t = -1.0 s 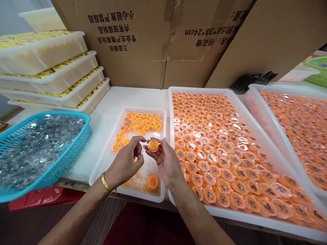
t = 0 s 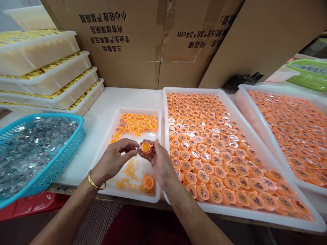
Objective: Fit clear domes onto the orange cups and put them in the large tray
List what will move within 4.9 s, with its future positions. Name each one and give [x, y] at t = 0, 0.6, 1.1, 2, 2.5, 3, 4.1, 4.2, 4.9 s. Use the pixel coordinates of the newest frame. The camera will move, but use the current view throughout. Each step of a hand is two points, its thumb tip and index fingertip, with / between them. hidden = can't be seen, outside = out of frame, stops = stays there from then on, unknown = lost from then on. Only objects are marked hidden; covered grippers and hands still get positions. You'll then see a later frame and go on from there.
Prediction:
orange cup: [146, 147] [145, 147] [146, 148] [228, 146] [250, 152] [239, 154] hidden hidden hidden
clear printed dome: [138, 147] [144, 145] [146, 146] [228, 145] [251, 151] [239, 152] hidden hidden hidden
orange cup: hidden hidden hidden hidden hidden hidden [138, 137] [137, 141] [138, 150]
left hand: [139, 151]/[141, 148] [144, 146]/[143, 146] [147, 149]/[148, 145] unknown
right hand: [157, 138]/[145, 141] [145, 144]/[140, 143] [148, 144]/[147, 137] [233, 143]/[223, 136] [250, 151]/[244, 149] [238, 152]/[235, 155] [146, 147]/[143, 142] [145, 143]/[144, 136] [143, 142]/[140, 145]

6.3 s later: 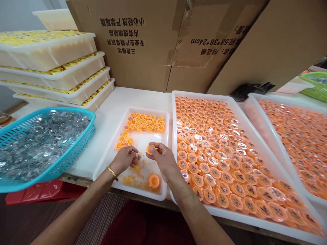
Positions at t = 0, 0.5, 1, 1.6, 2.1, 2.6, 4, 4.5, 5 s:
orange cup: [151, 150] [150, 150] [149, 149] [149, 149] [149, 149] [152, 147] [179, 156] [274, 167] [263, 167]
clear printed dome: [137, 156] [137, 151] [139, 150] [142, 149] [149, 148] [152, 146] [179, 155] [274, 164] [263, 165]
left hand: [139, 154]/[139, 153] [139, 149]/[138, 148] [136, 148]/[138, 144] [140, 147]/[142, 144] [150, 146]/[149, 144] [143, 145]/[142, 144] [162, 158]/[156, 148] unknown
right hand: [150, 145]/[149, 144] [152, 142]/[148, 145] [152, 143]/[147, 144] [153, 142]/[147, 144] [153, 144]/[146, 143] [154, 143]/[151, 141] [186, 148]/[180, 142] [274, 167]/[266, 162] [260, 165]/[256, 168]

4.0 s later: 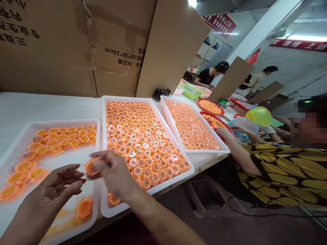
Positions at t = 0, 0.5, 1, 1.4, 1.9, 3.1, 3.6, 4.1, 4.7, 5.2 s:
orange cup: [93, 167] [170, 142] [166, 144] hidden hidden hidden hidden hidden hidden hidden
clear printed dome: [93, 166] [170, 140] [166, 143] hidden hidden hidden hidden hidden hidden hidden
orange cup: hidden hidden hidden hidden hidden [52, 184] [65, 175] [62, 177] [69, 172] [64, 173]
right hand: [99, 155]/[95, 151] [170, 142]/[167, 140] [164, 144]/[164, 146] [149, 142]/[149, 139] [58, 180]/[51, 179] [55, 190]/[43, 181] [67, 182]/[58, 171] [54, 183]/[58, 170] [65, 180]/[65, 166] [59, 178]/[66, 165]

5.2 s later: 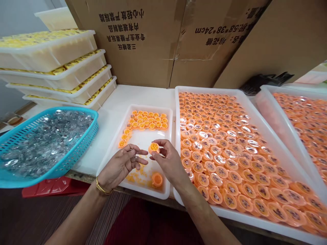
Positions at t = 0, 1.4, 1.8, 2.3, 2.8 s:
clear printed dome: hidden [140, 145] [154, 149] [153, 146] [155, 145]
left hand: [136, 150]/[140, 149] [140, 144]/[141, 139] [155, 146]/[156, 143] [155, 145]/[153, 142] [157, 145]/[154, 141]

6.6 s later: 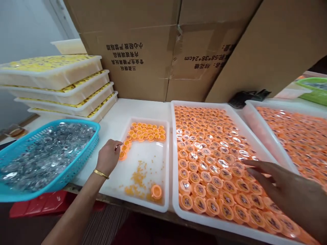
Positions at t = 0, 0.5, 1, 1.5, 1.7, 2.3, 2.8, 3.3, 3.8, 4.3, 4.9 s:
orange cup: [122, 156] [127, 160] [132, 165] [137, 169] [140, 170] [147, 164] [147, 164] [148, 161] [148, 158] [149, 156] [149, 156]
clear printed dome: hidden hidden hidden hidden hidden hidden hidden hidden hidden [138, 148] [143, 157]
left hand: [121, 148]/[124, 146] [121, 156]/[123, 159] [118, 157]/[120, 160] [134, 166]/[136, 168] [138, 165]/[139, 168] [147, 160]/[143, 163] [145, 161]/[143, 163] [137, 165]/[141, 166] [129, 137]/[130, 141] [135, 145]/[136, 149] [142, 152]/[142, 155]
right hand: [244, 171]/[242, 164] [150, 170]/[144, 168] [141, 173]/[138, 171] [142, 177]/[139, 168] [142, 177]/[139, 167] [143, 166]/[143, 160] [145, 166]/[144, 160] [148, 164]/[147, 157] [146, 162]/[147, 156] [147, 159]/[148, 152] [147, 160]/[148, 152]

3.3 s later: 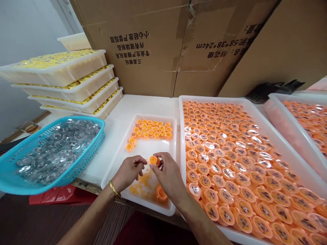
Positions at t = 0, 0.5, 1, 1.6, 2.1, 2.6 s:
orange cup: [154, 161] [153, 157] [154, 155] stops
clear printed dome: hidden hidden [143, 146] [149, 156] [148, 157] [148, 154]
left hand: [142, 164]/[146, 165] [134, 135]/[136, 138] [140, 144]/[141, 148] [147, 151]/[147, 154] [150, 155]/[146, 158] [146, 154]/[146, 154]
right hand: [153, 164]/[153, 157] [152, 162]/[153, 155] [152, 159]/[154, 152] stops

